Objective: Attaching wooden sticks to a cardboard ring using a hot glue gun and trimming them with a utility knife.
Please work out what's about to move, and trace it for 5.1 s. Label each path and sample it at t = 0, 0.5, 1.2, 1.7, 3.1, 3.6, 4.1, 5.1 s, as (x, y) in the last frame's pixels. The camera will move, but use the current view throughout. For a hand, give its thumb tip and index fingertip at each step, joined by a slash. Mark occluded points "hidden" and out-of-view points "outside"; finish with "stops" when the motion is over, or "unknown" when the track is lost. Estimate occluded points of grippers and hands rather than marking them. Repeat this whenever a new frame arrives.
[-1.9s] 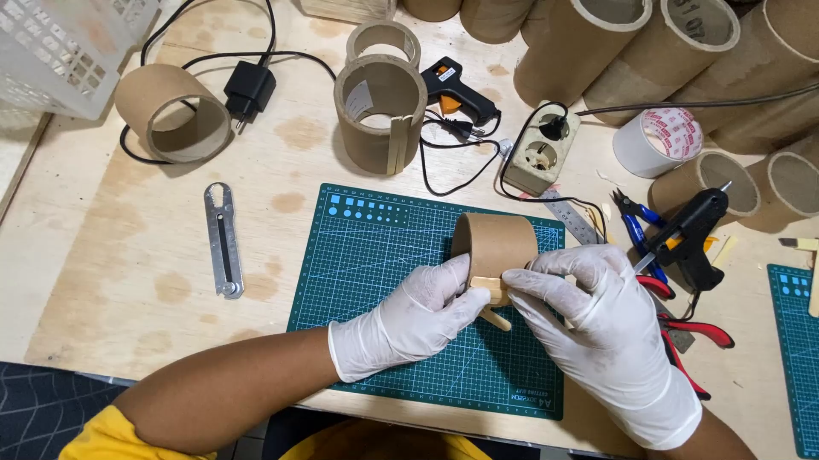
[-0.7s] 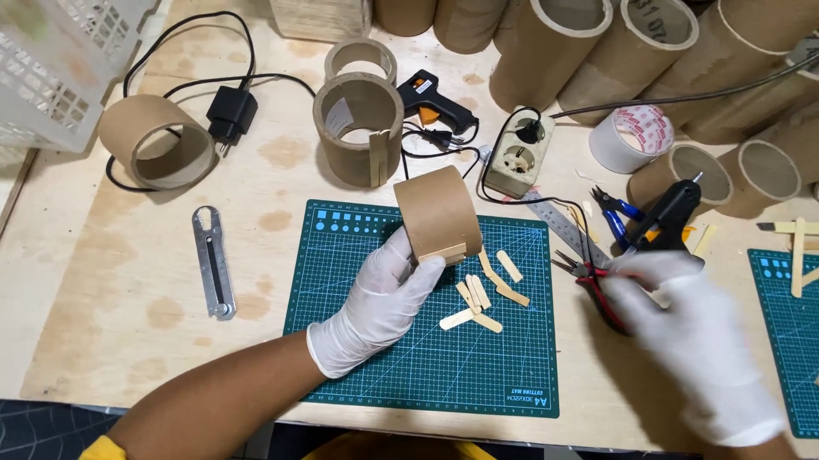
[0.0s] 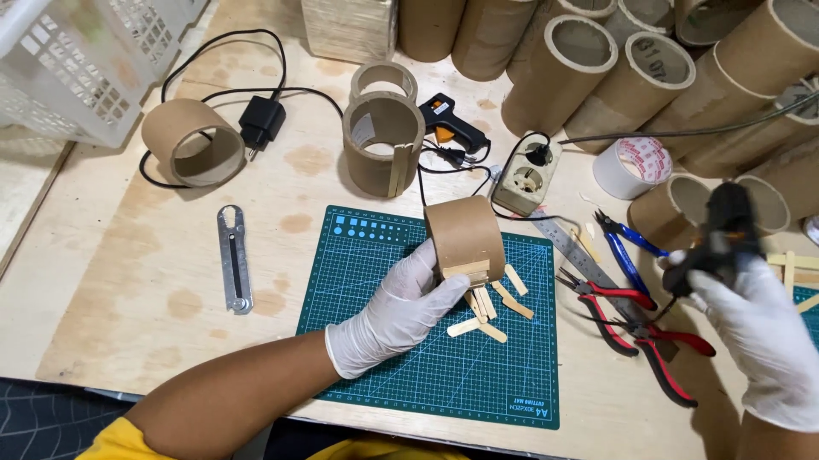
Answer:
black hot glue gun with glue stick: (727, 236) (589, 330) (555, 320) (558, 323) (565, 320) stops
left hand: (470, 276)/(475, 235) (467, 287)/(479, 242) (469, 293)/(474, 245) (470, 293)/(475, 246) (477, 297)/(485, 248) stops
right hand: (694, 278)/(695, 245) (636, 318)/(597, 323) (542, 352)/(552, 318) (553, 356)/(571, 309) (562, 357)/(548, 323) (569, 351)/(593, 305) (560, 348)/(555, 315) (563, 356)/(555, 318)

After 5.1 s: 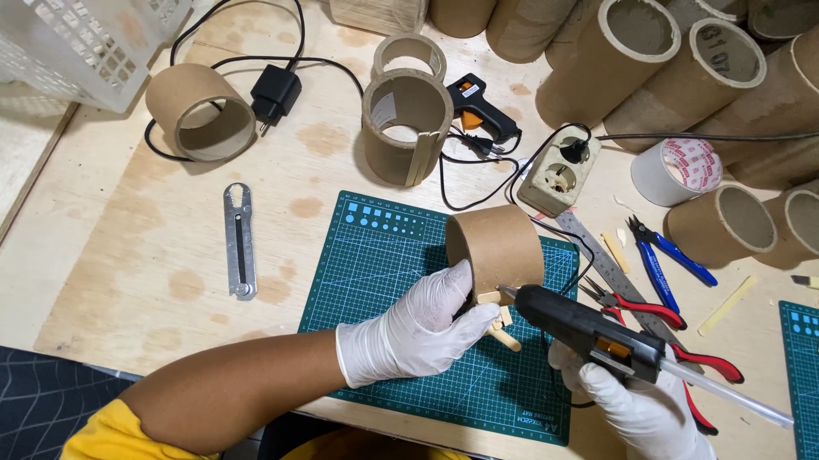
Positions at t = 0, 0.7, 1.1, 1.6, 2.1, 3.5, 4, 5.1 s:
cardboard ring with wooden sticks glued on: (495, 250) (497, 248) (488, 244) (486, 244) (493, 250) (484, 238) (477, 232) (477, 231)
black hot glue gun with glue stick: (591, 333) (595, 333) (590, 341) (558, 354) (605, 352) (739, 274) stops
left hand: (496, 312)/(509, 258) (497, 312)/(512, 254) (497, 306)/(510, 257) (496, 307)/(508, 258) (496, 307)/(510, 255) (479, 284)/(489, 227) (466, 278)/(479, 222) (466, 276)/(480, 220)
right hand: (578, 370)/(573, 328) (582, 369)/(575, 327) (574, 365)/(598, 326) (574, 343)/(552, 360) (624, 326)/(627, 360) (644, 364)/(618, 344) (577, 303)/(563, 294) (584, 290)/(550, 268)

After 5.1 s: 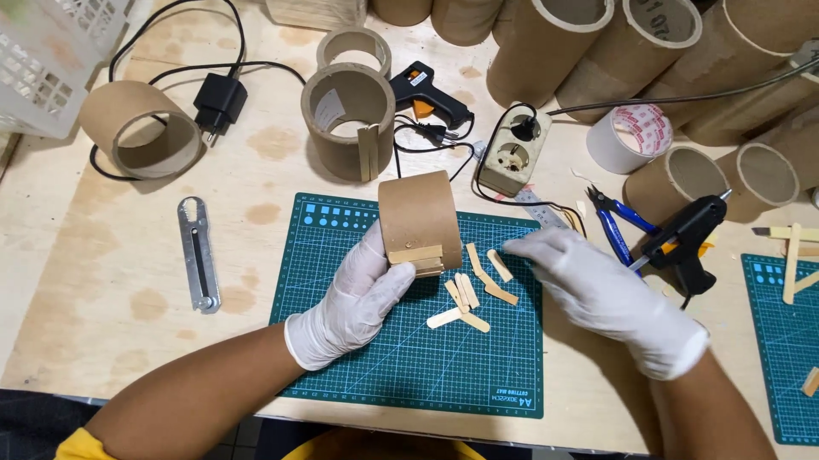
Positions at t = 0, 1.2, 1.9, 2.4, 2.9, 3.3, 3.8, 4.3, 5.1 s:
cardboard ring with wooden sticks glued on: (420, 221) (487, 182) (460, 163) (473, 179) (439, 155) (447, 160) (479, 194) (486, 200) (484, 203)
short wooden craft stick: (499, 264) (574, 174) (605, 173) (627, 173) (605, 170) (589, 168) (568, 165) (556, 178) (508, 170)
left hand: (411, 268)/(424, 210) (469, 194)/(500, 177) (457, 191)/(473, 161) (462, 197)/(478, 166) (436, 191)/(436, 147) (441, 195)/(445, 151) (474, 220)/(496, 189) (473, 226)/(505, 200) (477, 232)/(498, 202)
right hand: (541, 268)/(507, 249) (585, 192)/(575, 182) (657, 311)/(649, 331) (656, 180)/(662, 160) (693, 139)/(700, 128) (698, 148)/(720, 129) (589, 168)/(589, 150) (574, 183)/(561, 170) (536, 199)/(529, 175)

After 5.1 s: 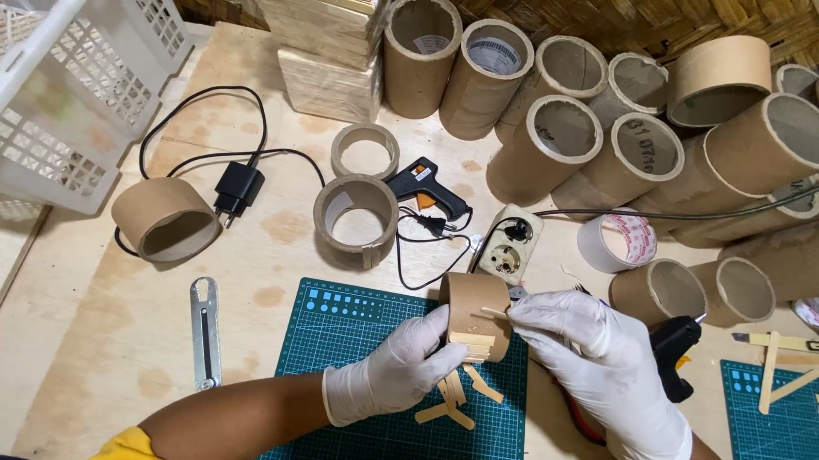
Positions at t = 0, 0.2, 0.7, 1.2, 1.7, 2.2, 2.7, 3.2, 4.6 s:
short wooden craft stick: (496, 313) (494, 326) (485, 330) (480, 336) (477, 338) (478, 339) (478, 340) (477, 342) (472, 344)
left hand: (467, 347)/(489, 313) (470, 349)/(486, 322) (475, 358)/(455, 359) (474, 366)/(468, 354) (472, 368)/(476, 327) (470, 355)/(497, 330) (471, 363)/(488, 331) (470, 356)/(498, 324) (467, 366)/(479, 350)
right hand: (521, 335)/(516, 314) (519, 339)/(518, 322) (513, 355)/(502, 338) (511, 358)/(492, 343) (512, 361)/(487, 345) (526, 371)/(488, 345) (518, 374)/(475, 342) (505, 377)/(476, 342) (485, 341)/(468, 294)

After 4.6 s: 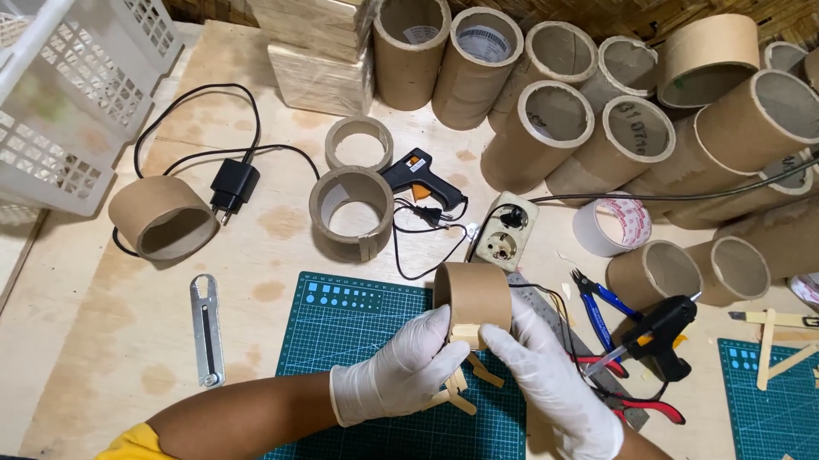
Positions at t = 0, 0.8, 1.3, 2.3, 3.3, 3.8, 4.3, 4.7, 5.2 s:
cardboard ring with wooden sticks glued on: (473, 303) (471, 305) (471, 302) (475, 309) (487, 305) (462, 286) (390, 245) (419, 336) (442, 333)
short wooden craft stick: (470, 330) (469, 333) (464, 320) (464, 298) (456, 309) (431, 295) (361, 270) (400, 358) (438, 343)
left hand: (465, 350)/(477, 335) (471, 376)/(473, 341) (455, 327)/(484, 304) (417, 286)/(474, 268) (439, 311)/(482, 299) (433, 317)/(465, 262) (371, 300)/(382, 218) (417, 383)/(428, 307) (446, 377)/(457, 324)
right hand: (482, 325)/(464, 281) (474, 331)/(475, 285) (479, 318)/(475, 275) (504, 296)/(471, 271) (547, 320)/(521, 301) (579, 313)/(550, 280) (630, 354)/(611, 321) (531, 371)/(516, 355) (488, 362)/(483, 341)

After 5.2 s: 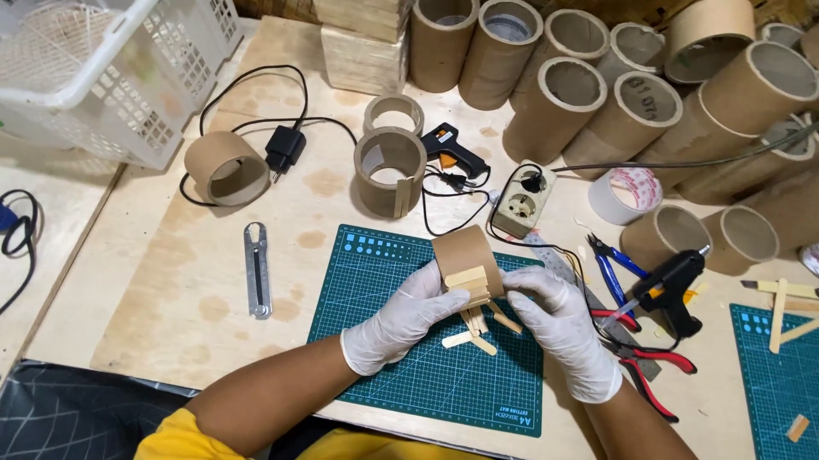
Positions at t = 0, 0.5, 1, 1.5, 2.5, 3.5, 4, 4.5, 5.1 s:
cardboard ring with wooden sticks glued on: (468, 266) (465, 266) (461, 268) (467, 271) (446, 228) (495, 266) (502, 268) stops
short wooden craft stick: (465, 275) (461, 275) (453, 276) (461, 272) (409, 231) (459, 268) (472, 279) (479, 281) (481, 279)
left hand: (474, 293)/(483, 253) (462, 280)/(481, 249) (455, 278)/(474, 254) (465, 292)/(488, 265) (401, 233)/(443, 215) (453, 261)/(486, 265) (460, 280)/(489, 274) (463, 285)/(493, 276) (461, 286)/(488, 271)
right hand: (509, 297)/(505, 279) (505, 305)/(504, 285) (498, 313)/(497, 294) (502, 306)/(503, 291) (526, 287)/(517, 270) (534, 305)/(548, 256) (523, 300)/(554, 243) (524, 309)/(543, 249) (516, 301)/(552, 251)

